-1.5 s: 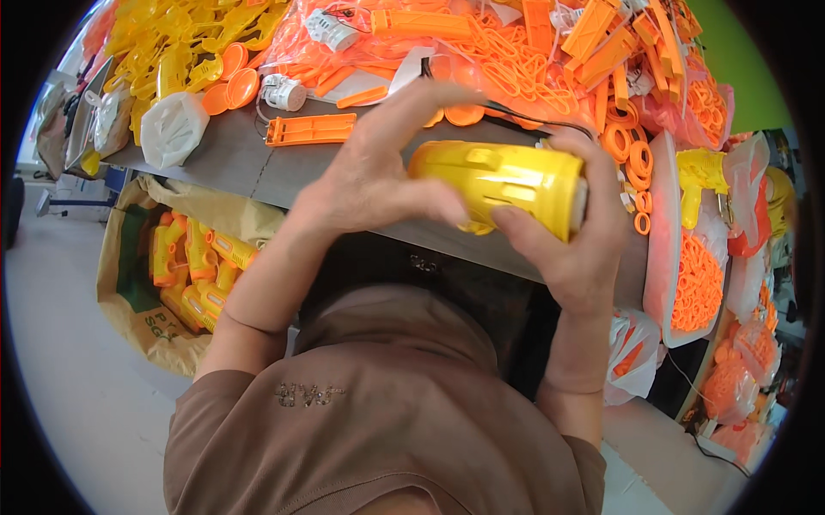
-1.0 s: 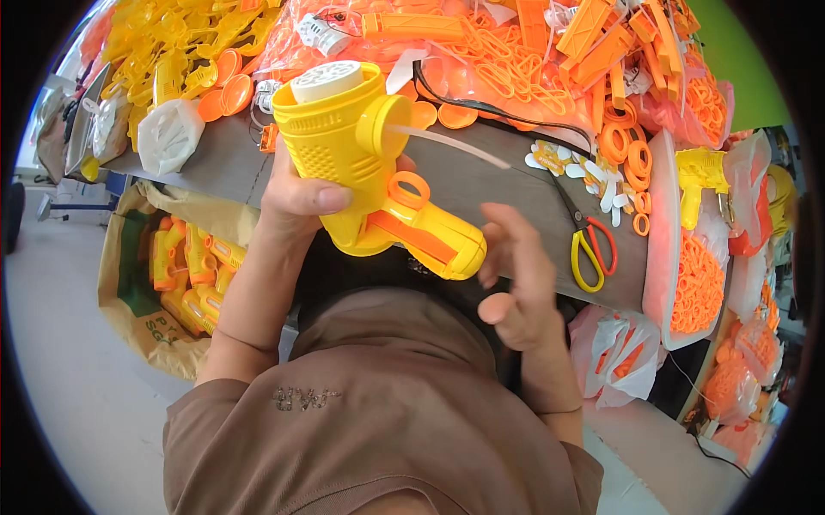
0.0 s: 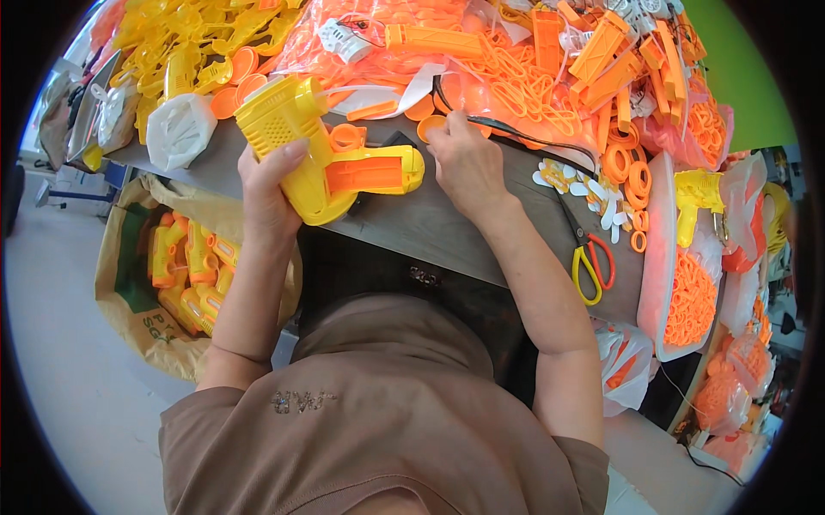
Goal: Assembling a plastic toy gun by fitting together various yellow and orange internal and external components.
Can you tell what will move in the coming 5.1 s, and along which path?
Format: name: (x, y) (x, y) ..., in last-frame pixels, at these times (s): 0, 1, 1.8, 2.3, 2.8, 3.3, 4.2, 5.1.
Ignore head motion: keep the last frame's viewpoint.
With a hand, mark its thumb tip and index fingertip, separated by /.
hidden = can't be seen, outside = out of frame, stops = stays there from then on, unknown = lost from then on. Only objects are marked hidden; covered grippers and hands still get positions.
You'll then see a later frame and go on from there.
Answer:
yellow toy gun body: (303, 152) (365, 171) (358, 208) (362, 194) (363, 199) (360, 212) (397, 210) (443, 256)
small orange handle cap: (432, 127) (481, 221) (475, 271) (471, 237) (462, 243) (472, 254) (492, 259) hidden
large orange muzzle ring: hidden hidden hidden hidden hidden hidden (631, 143) (484, 213)
left hand: (293, 145)/(302, 113) (363, 154)/(382, 124) (352, 200)/(381, 159) (350, 151)/(379, 147) (335, 146)/(380, 146) (359, 214)/(379, 160) (408, 192)/(414, 153) (467, 290)/(474, 204)
right hand: (435, 147)/(437, 141) (463, 245)/(475, 192) (464, 285)/(464, 238) (495, 226)/(451, 214) (495, 238)/(449, 217) (455, 266)/(451, 228) (629, 162)/(631, 151) (511, 251)/(503, 215)

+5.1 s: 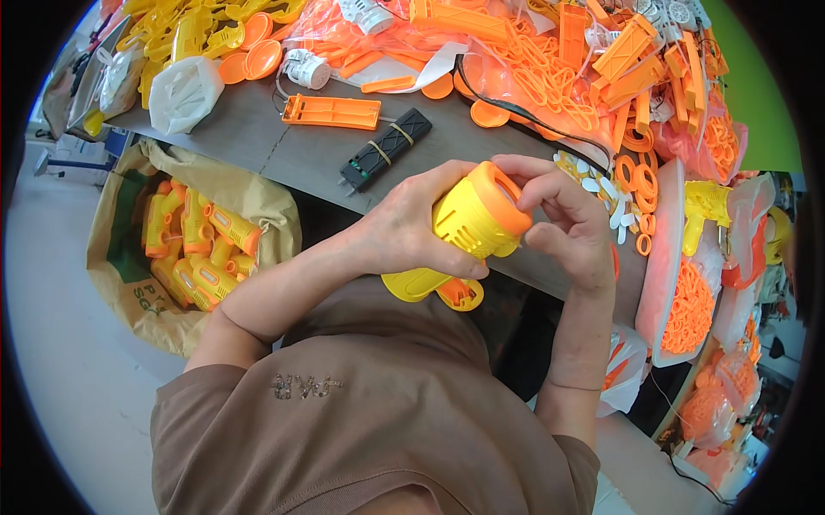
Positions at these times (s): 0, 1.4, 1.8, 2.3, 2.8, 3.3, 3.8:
yellow toy gun body: (454, 238) (424, 297) (420, 303) (416, 306) (429, 312) (422, 322) (411, 240)
large orange muzzle ring: (503, 197) (452, 257) (445, 266) (440, 272) (449, 273) (442, 287) (428, 178)
left hand: (477, 276)/(490, 188) (444, 312)/(459, 221) (434, 324)/(454, 243) (434, 326)/(448, 254) (446, 349)/(461, 289) (432, 349)/(456, 317) (424, 247)/(441, 187)
right hand: (529, 238)/(521, 201) (465, 287)/(448, 245) (442, 304)/(466, 267) (439, 303)/(459, 275) (425, 289)/(444, 247) (429, 306)/(435, 271) (458, 235)/(468, 195)

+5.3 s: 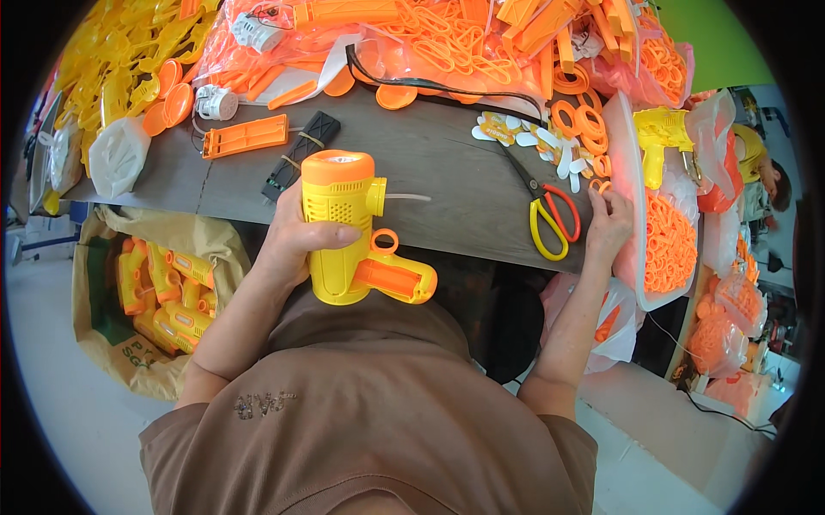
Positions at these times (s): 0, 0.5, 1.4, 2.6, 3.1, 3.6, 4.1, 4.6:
yellow toy gun body: (339, 230) (356, 231) (361, 258) (420, 212) (402, 206) (418, 204) (429, 193) (398, 217)
small orange handle cap: (432, 286) (448, 304) hidden hidden hidden hidden hidden hidden
large orange muzzle ring: (338, 165) (364, 158) (370, 206) (504, 190) (490, 207) (496, 198) (505, 193) (491, 220)
small orange ring: (599, 187) (464, 205) (385, 237) (408, 251) (374, 261) (417, 249) (423, 241) (369, 276)
orange domed rear cap: hidden hidden hidden hidden hidden (183, 96) (148, 87) (334, 211)
left hand: (349, 236)/(359, 177) (366, 230)/(385, 170) (388, 282)/(377, 197) (381, 266)/(384, 183) (364, 219)/(360, 158) (201, 99)/(188, 99) (139, 98)/(150, 95) (312, 168)/(341, 164)
right hand: (595, 192)/(603, 195) (470, 231)/(476, 177) (408, 248)/(429, 210) (495, 201)/(492, 155) (478, 218)/(481, 173) (484, 200)/(482, 170) (497, 193)/(487, 166) (484, 235)/(484, 184)

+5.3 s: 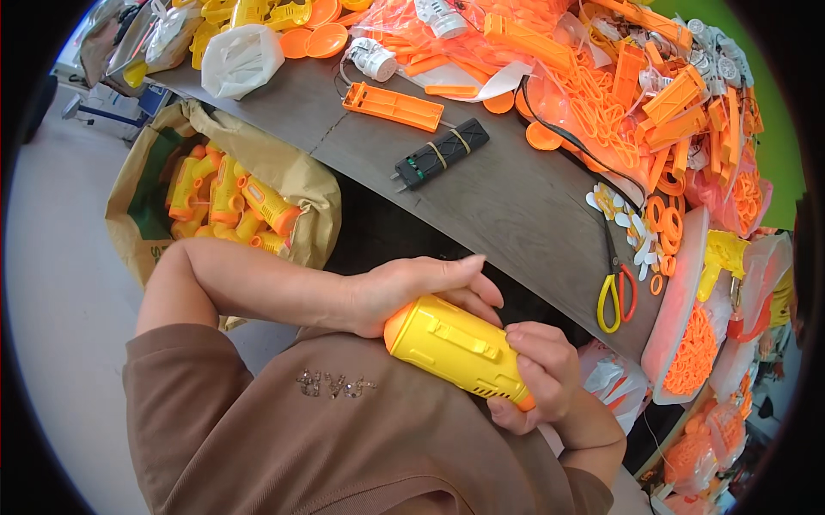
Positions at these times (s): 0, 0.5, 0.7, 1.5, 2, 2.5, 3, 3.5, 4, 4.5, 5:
yellow toy gun body: (458, 348) (515, 256) (512, 230) (507, 235) (509, 237) (517, 230) (523, 217) (532, 211) (538, 207) (538, 197) (523, 199)
large orange muzzle ring: (528, 393) (601, 274) (580, 252) (577, 247) (568, 244) (570, 241) (577, 238) (583, 235) (590, 233) (596, 221) hidden
small orange ring: (530, 288) (531, 279) (531, 276) (530, 274) (529, 272) (531, 267) (538, 259) (545, 251) (552, 249) hidden hidden
orange domed rear cap: (398, 327) (443, 244) (459, 209) (449, 233) hidden hidden hidden (485, 189) (492, 186) (493, 175) hidden
narrow orange strip: (451, 90) (451, 90) (466, 109) (524, 197) (524, 205) (528, 200) (532, 188) (536, 176) (543, 174) (544, 172) hidden
orange oval trim loop: hidden hidden hidden hidden hidden hidden hidden hidden (597, 119) (515, 236) (531, 200)
left hand: (477, 254)/(495, 302) (497, 140)/(528, 202) (487, 101)/(481, 91) (507, 194)/(523, 184) (497, 263)/(525, 194) (501, 253)/(527, 186) (506, 249)/(532, 185) (510, 220)/(517, 159) (518, 219)/(522, 157) (512, 244)/(514, 231) (502, 172)/(520, 155)
right hand: (486, 406)/(517, 360) (599, 287)/(604, 239) (589, 238)/(580, 220) (571, 227)/(569, 219) (572, 218)/(560, 215) (546, 226)/(564, 209) (536, 249)/(548, 190) (586, 117)/(596, 109) (599, 125)/(601, 115) (535, 254)/(534, 240) (543, 217)/(546, 189)

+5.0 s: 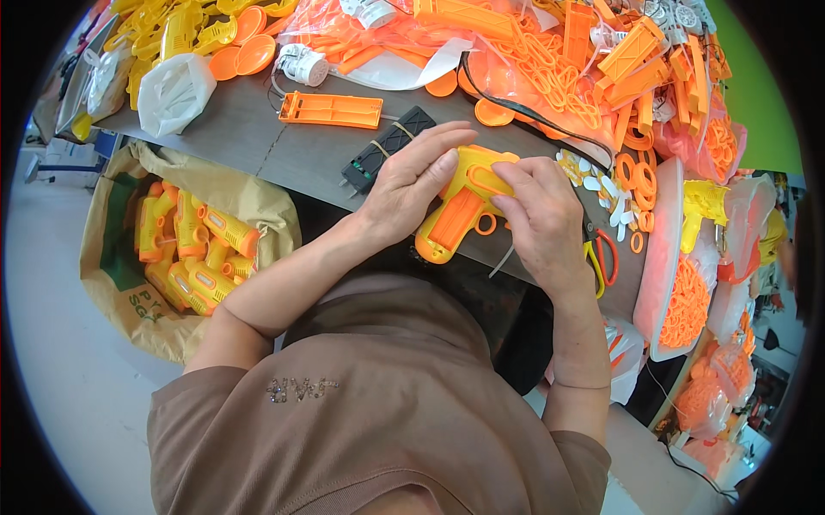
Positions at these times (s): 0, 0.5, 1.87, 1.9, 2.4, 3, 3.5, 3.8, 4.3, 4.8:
yellow toy gun body: (480, 183) (481, 182) (496, 193) stops
oval Bubble sticker: hidden hidden (557, 174) (557, 175) (558, 152) (550, 168) (547, 168) (571, 169) (558, 151) (553, 185)
white oval sticker piece: hidden hidden hidden hidden (553, 139) (549, 168) (548, 163) (553, 170) stops
left hand: (453, 159)/(470, 136) (466, 175)/(470, 146) (470, 199)/(472, 140) (471, 201)/(473, 141) (490, 182)/(498, 131) (523, 145)/(520, 115) (507, 158)/(506, 128) (517, 151)/(518, 123) (546, 150)/(523, 163) (501, 179)/(489, 163)
right hand: (505, 197)/(503, 168) (493, 204)/(490, 175) (558, 179)/(565, 166) (557, 181)/(564, 168) (558, 136)/(560, 144) (575, 156)/(573, 145) (547, 165)/(552, 152) (578, 153)/(577, 147) (580, 158)/(586, 150) (558, 204)/(580, 176)

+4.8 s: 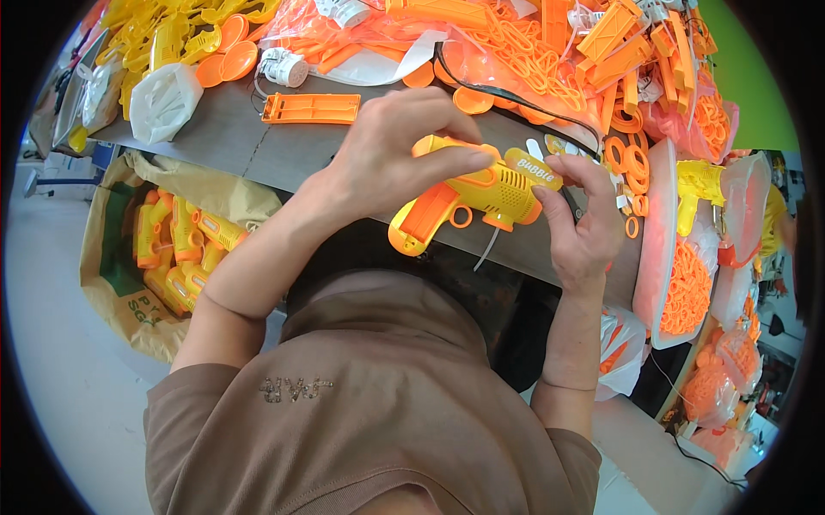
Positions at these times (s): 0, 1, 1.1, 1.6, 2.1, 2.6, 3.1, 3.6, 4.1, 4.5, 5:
yellow toy gun body: (474, 183) (471, 184) (468, 182) (467, 180) (468, 182) (467, 183) (470, 187) (510, 193) (483, 176) stops
large orange muzzle ring: (534, 206) hidden hidden hidden hidden hidden hidden (577, 204) (413, 161) hidden hidden
small orange ring: (498, 221) hidden hidden hidden hidden hidden hidden (536, 236) hidden hidden hidden
orange domed rear cap: hidden hidden hidden hidden hidden hidden hidden (442, 172) (537, 183) (534, 187) hidden
oval Bubble sticker: (532, 169) (471, 180) (468, 177) (466, 178) (467, 182) (466, 184) (467, 185) (485, 173) hidden hidden hidden
left hand: (477, 164)/(465, 150) (428, 193)/(451, 170) (426, 194)/(452, 170) (418, 198)/(454, 170) (421, 201)/(458, 177) (420, 201)/(456, 177) (419, 201)/(457, 178) (455, 198)/(452, 149) (393, 144)/(388, 104) (452, 200)/(478, 160) (454, 196)/(471, 146)
right hand: (542, 188)/(561, 158) (483, 193)/(502, 148) (482, 193)/(501, 145) (483, 205)/(500, 170) (488, 199)/(501, 169) (485, 200)/(494, 173) (479, 221)/(496, 176) (562, 210)/(586, 169) (415, 170)/(406, 136) (567, 101)/(572, 95) (520, 167)/(514, 166)

